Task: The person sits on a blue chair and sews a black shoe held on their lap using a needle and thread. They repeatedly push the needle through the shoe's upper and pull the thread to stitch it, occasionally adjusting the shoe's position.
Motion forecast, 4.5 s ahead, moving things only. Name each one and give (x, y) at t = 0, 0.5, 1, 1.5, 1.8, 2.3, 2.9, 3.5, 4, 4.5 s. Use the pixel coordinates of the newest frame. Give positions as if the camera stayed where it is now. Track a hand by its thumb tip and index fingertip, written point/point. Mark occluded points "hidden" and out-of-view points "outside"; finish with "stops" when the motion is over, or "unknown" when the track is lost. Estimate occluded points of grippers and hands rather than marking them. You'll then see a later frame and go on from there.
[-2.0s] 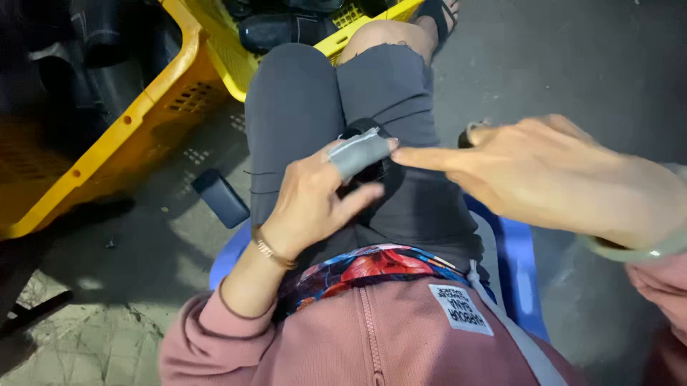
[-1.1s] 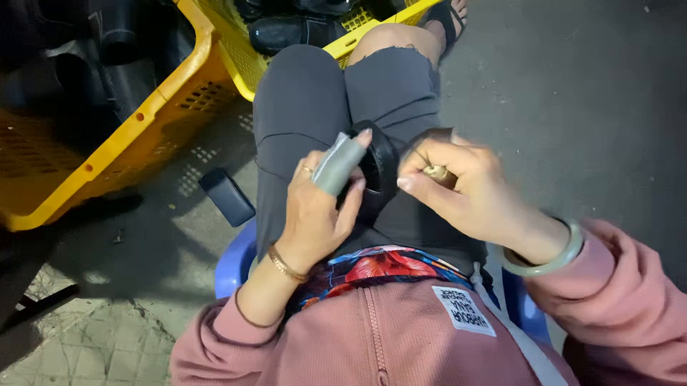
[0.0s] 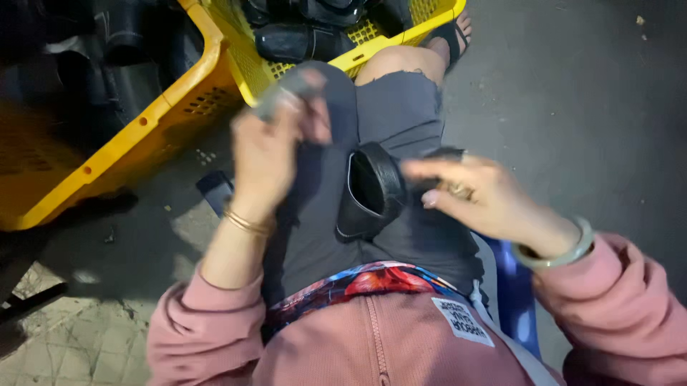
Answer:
black slide shoe: (371, 191) (371, 191) (381, 188) (381, 177) (375, 167) (375, 167) (383, 169) (380, 181) (371, 169) (380, 177)
wooden-handled sewing needle (awl): (458, 190) (514, 202) (427, 186) (467, 226) (437, 315) (391, 201) (401, 190) (393, 190) (414, 192) (430, 196)
black sewing thread: (360, 180) (364, 188) (377, 201) (387, 212) (343, 208) (291, 204) (264, 219) (264, 219) (261, 215) (271, 218)
left hand: (293, 94)/(320, 85) (201, 103)/(227, 130) (402, 231)/(367, 150) (396, 222)/(373, 145) (388, 230)/(379, 166) (135, 211)/(126, 192) (400, 204)/(378, 138) (406, 213)/(388, 148) (359, 205)/(367, 195) (389, 213)/(400, 168)
right hand: (426, 200)/(409, 171) (505, 166)/(496, 197) (396, 186)/(390, 176) (434, 240)/(423, 214) (395, 322)/(385, 317) (441, 223)/(404, 201) (466, 221)/(414, 190) (424, 200)/(393, 174) (432, 206)/(411, 170) (473, 206)/(411, 177)

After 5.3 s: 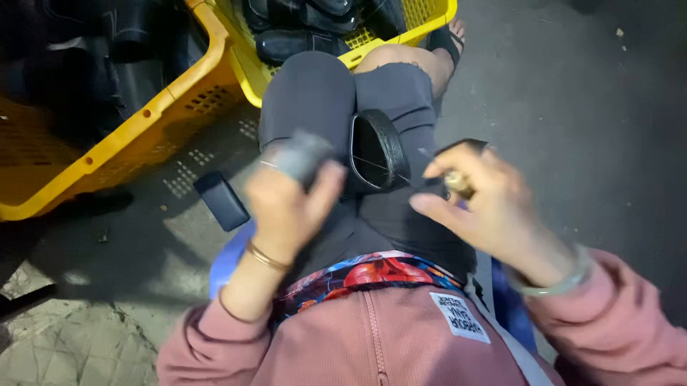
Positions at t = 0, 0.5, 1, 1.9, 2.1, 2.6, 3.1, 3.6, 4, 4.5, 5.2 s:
wooden-handled sewing needle (awl): (455, 181) (494, 168) (527, 157) (509, 133) (437, 140) (396, 172) (393, 167) (391, 163) (405, 171) (451, 183) (529, 204)
black sewing thread: (389, 172) (313, 146) (425, 175) (318, 174) (302, 174) (268, 185) (268, 185) (268, 185) (282, 187) (275, 188) (372, 167)
left hand: (328, 165)/(320, 147) (395, 224)/(396, 196) (297, 158)/(328, 159) (370, 203)/(369, 187) (155, 172)/(147, 169) (379, 199)/(346, 118) (399, 188)/(378, 116) (401, 188)/(382, 117) (367, 230)/(372, 213) (378, 189)/(378, 150) (309, 130)/(319, 117)
right hand: (423, 201)/(436, 183) (482, 234)/(442, 211) (496, 156)/(485, 108) (468, 146)/(470, 132) (480, 181)/(456, 139) (452, 196)/(404, 167) (461, 168)/(411, 156) (425, 188)/(392, 147) (429, 178)/(406, 153) (451, 184)/(406, 163) (500, 228)/(489, 214)

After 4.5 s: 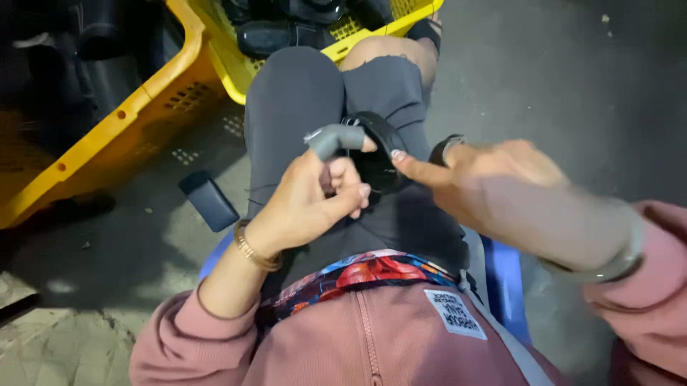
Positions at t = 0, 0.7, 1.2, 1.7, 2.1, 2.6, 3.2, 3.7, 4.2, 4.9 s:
black slide shoe: (376, 152) (369, 153) (369, 153) (369, 153) (369, 153) (369, 153) (380, 164) (359, 151) (359, 151) (372, 155)
wooden-handled sewing needle (awl): (445, 182) (524, 202) hidden hidden hidden hidden hidden hidden (407, 186) (399, 182)
black sewing thread: (263, 193) (363, 167) (359, 162) (436, 143) (408, 170) (359, 174) (303, 197) (242, 222) (281, 195) (260, 204)
left hand: (370, 192)/(369, 151) (296, 131)/(306, 117) (389, 225)/(397, 191) (323, 220)/(297, 228) (169, 48)/(200, 45) (154, 119)/(140, 140) (361, 198)/(370, 121) (346, 235)/(359, 243) (181, 177)/(157, 143) (391, 199)/(373, 127)
right hand: (444, 182)/(398, 162) (496, 227)/(484, 212) (424, 201)/(387, 188) unknown

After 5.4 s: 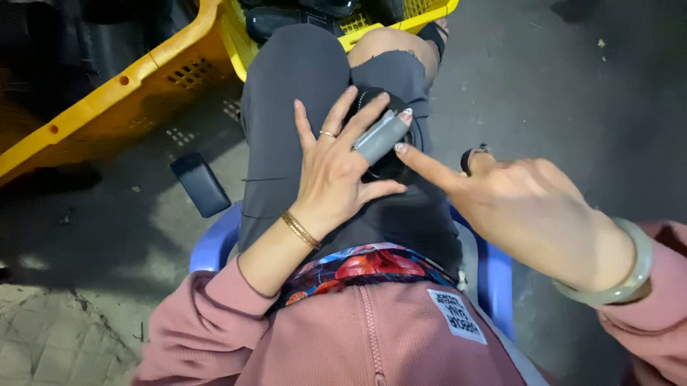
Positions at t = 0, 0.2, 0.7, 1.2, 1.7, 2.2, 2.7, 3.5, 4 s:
black sewing thread: (268, 180) (268, 180) (264, 182) (274, 177) (379, 174) (267, 177) (267, 177) (276, 175) (276, 174)
left hand: (403, 189)/(405, 114) (404, 189)/(407, 114) (371, 192)/(369, 201) (389, 197)/(395, 136) (357, 165)/(363, 113) (397, 194)/(387, 117) (404, 192)/(399, 124) (386, 215)/(377, 209) (388, 194)/(391, 139)
right hand: (464, 180)/(408, 152) (456, 169)/(402, 149) (431, 190)/(424, 151) (434, 188)/(419, 156) (462, 206)/(436, 170) (454, 205)/(422, 172) (429, 186)/(425, 166) (436, 190)/(415, 158) (459, 194)/(418, 162)

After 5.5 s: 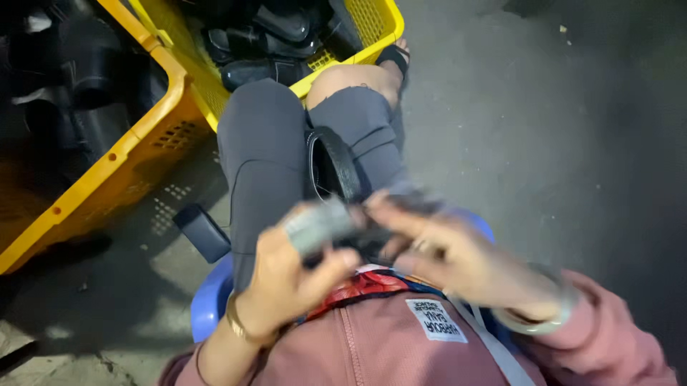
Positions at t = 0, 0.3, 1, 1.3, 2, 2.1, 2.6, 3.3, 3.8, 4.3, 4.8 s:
black slide shoe: (333, 166) (333, 166) (333, 166) (333, 166) (333, 207) (337, 192) (365, 195) (332, 187) (341, 185) (335, 183) (329, 178)
wooden-handled sewing needle (awl): (423, 247) (432, 228) (450, 190) (445, 225) (435, 192) (434, 188) (429, 173) (364, 215) (370, 208) (364, 204) (367, 210)
black sewing thread: hidden (422, 184) (370, 171) (371, 92) hidden hidden hidden hidden hidden hidden (226, 233)
left hand: (357, 258)/(357, 227) (295, 265)/(296, 276) (166, 129)/(195, 144) (348, 231)/(328, 232) (303, 255)/(293, 237) (317, 255)/(311, 235) (303, 245)/(294, 243) (360, 235)/(330, 163) (367, 225)/(345, 163) (368, 219)/(348, 159) (335, 280)/(336, 276)
right hand: (412, 251)/(391, 226) (567, 116)/(565, 95) (422, 190)/(427, 223) (407, 227)/(408, 249) (325, 183)/(320, 148) (346, 163)/(333, 131) (396, 171)/(390, 139) (415, 236)/(375, 207) (448, 221)/(382, 208) (393, 224)/(371, 204) (395, 224)/(369, 191)

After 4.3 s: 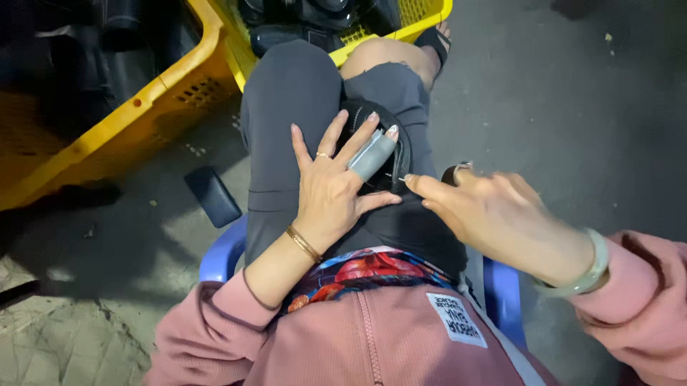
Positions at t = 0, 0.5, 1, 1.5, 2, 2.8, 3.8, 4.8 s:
black slide shoe: (378, 153) (372, 148) (381, 142) (384, 143) (382, 146) (389, 135) (376, 138) (376, 138)
wooden-handled sewing needle (awl): (404, 179) (407, 185) (396, 180) (427, 190) (461, 202) (472, 184) hidden (460, 235)
black sewing thread: hidden (273, 184) (282, 182) (282, 197) (402, 185) (417, 177) (301, 136) (414, 190)
left hand: (404, 196)/(394, 131) (379, 245)/(377, 243) (377, 195)/(378, 160) (391, 177)/(411, 159) (332, 175)/(329, 144) (393, 158)/(407, 138) (377, 206)/(392, 178) (211, 74)/(250, 92)
right hand: (431, 202)/(411, 179) (432, 203)/(412, 166) (441, 195)/(413, 174) (552, 252)/(490, 209) (423, 219)/(431, 192) (440, 176)/(429, 183) (460, 214)/(443, 170) (498, 165)/(488, 203)

